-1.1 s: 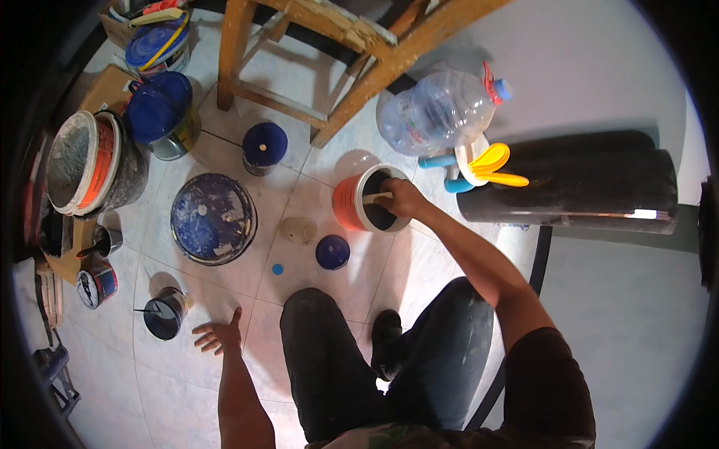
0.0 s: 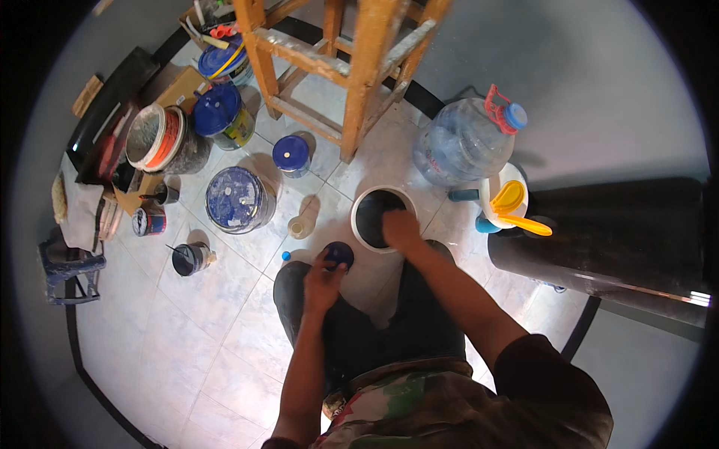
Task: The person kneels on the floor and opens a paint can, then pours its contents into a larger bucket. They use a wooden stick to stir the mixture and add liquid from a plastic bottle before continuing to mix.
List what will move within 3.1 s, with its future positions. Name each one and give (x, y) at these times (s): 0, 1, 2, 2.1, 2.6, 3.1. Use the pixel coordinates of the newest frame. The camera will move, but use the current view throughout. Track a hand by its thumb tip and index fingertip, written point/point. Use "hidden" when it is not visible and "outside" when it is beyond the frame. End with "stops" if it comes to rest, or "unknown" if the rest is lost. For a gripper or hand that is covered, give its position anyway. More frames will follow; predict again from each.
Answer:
wooden stirring stick: hidden (373, 207) (385, 226) (393, 200) (409, 233) (395, 209)
left hand: (339, 265)/(325, 249) (366, 240)/(355, 224) (376, 238)/(366, 222) stops
right hand: (384, 226)/(389, 224) (380, 211)/(383, 209) (390, 220)/(396, 215) (395, 207)/(403, 203) (404, 225)/(415, 219) (401, 215)/(412, 211)

